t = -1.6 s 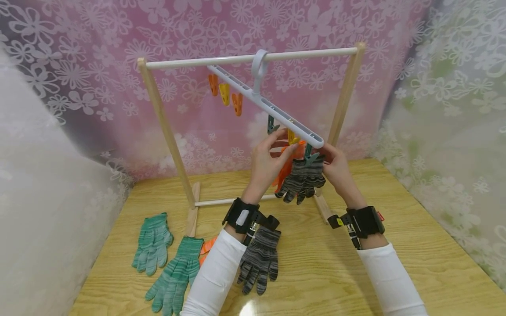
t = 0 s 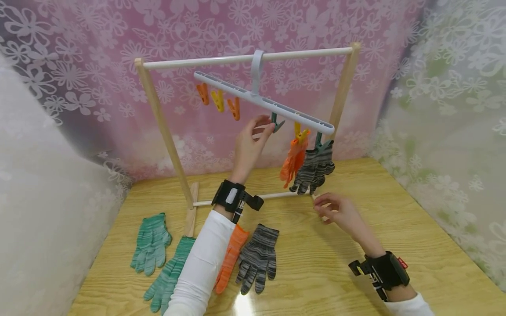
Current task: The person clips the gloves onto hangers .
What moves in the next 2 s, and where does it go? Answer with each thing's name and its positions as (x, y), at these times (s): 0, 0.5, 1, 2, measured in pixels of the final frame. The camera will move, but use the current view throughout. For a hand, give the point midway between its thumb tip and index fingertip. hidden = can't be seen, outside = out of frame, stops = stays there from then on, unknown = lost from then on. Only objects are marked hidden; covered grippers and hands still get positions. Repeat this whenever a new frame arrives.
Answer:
left hand: (275, 122) (286, 125) (283, 124) (287, 127)
right hand: (317, 205) (284, 219) (268, 227) (274, 236)

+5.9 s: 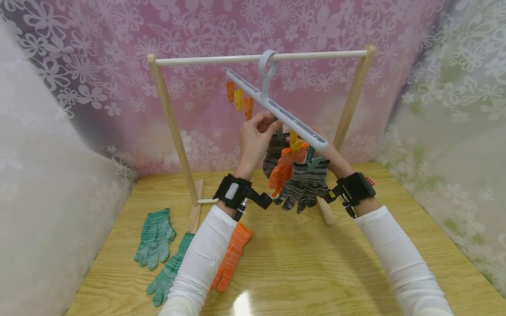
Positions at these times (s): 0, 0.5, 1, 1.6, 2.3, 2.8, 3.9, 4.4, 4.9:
left hand: (284, 122) (286, 124) (288, 124) (276, 127) (266, 132) (258, 135) (240, 165) (248, 191) (244, 219)

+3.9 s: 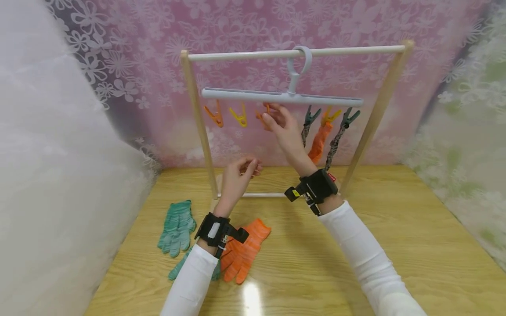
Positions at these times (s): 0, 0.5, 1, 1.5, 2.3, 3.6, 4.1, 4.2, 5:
orange knit glove: (245, 250) (245, 250) (245, 250) (247, 250) (250, 244) (265, 211) (279, 184) (282, 180) (289, 174)
left hand: (264, 161) (269, 188) (264, 216) (263, 225) (262, 222) (272, 185) (278, 159) (279, 156) (282, 145)
right hand: (268, 110) (268, 115) (270, 116) (279, 118) (286, 123) (291, 122) stops

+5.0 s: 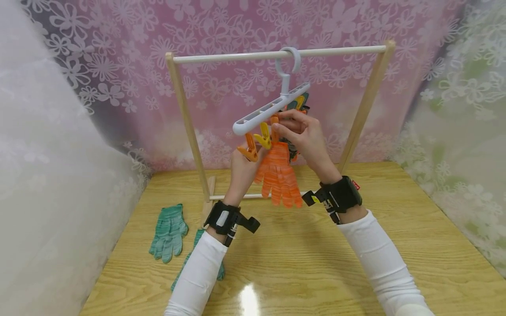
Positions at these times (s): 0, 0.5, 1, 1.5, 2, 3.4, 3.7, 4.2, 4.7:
orange knit glove: (278, 174) (280, 170) (282, 168) (287, 165) (289, 164) (277, 163) stops
left hand: (271, 145) (270, 143) (268, 135) (269, 138) (271, 146) (259, 165) (239, 170) (222, 208) (219, 245)
right hand: (279, 122) (279, 121) (280, 122) (282, 124) (296, 118) (267, 132) (271, 132) (274, 133) (275, 133)

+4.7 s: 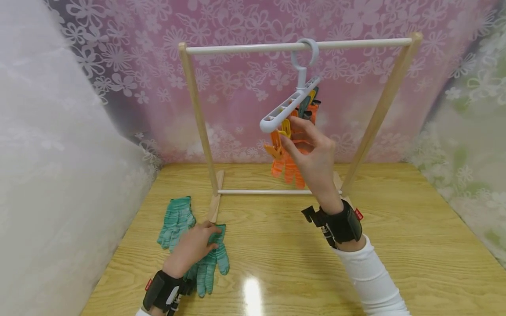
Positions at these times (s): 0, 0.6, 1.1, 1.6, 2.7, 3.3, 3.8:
green striped glove: (209, 258) (234, 252) (252, 238) (259, 235) (250, 234) (253, 224) (250, 218)
left hand: (226, 240) (248, 237) (264, 224) (270, 217) (260, 210) (270, 198) (273, 194)
right hand: (288, 130) (289, 130) (292, 130) (294, 131) stops

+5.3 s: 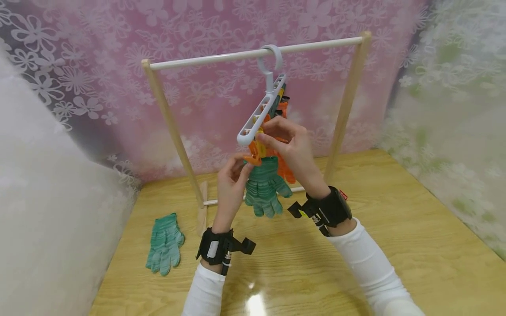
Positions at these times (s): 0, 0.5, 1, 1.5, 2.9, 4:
left hand: (256, 159) (256, 152) (256, 148) (255, 150) (254, 169) (180, 209)
right hand: (262, 134) (261, 133) (262, 132) (264, 135) (243, 152) (259, 149)

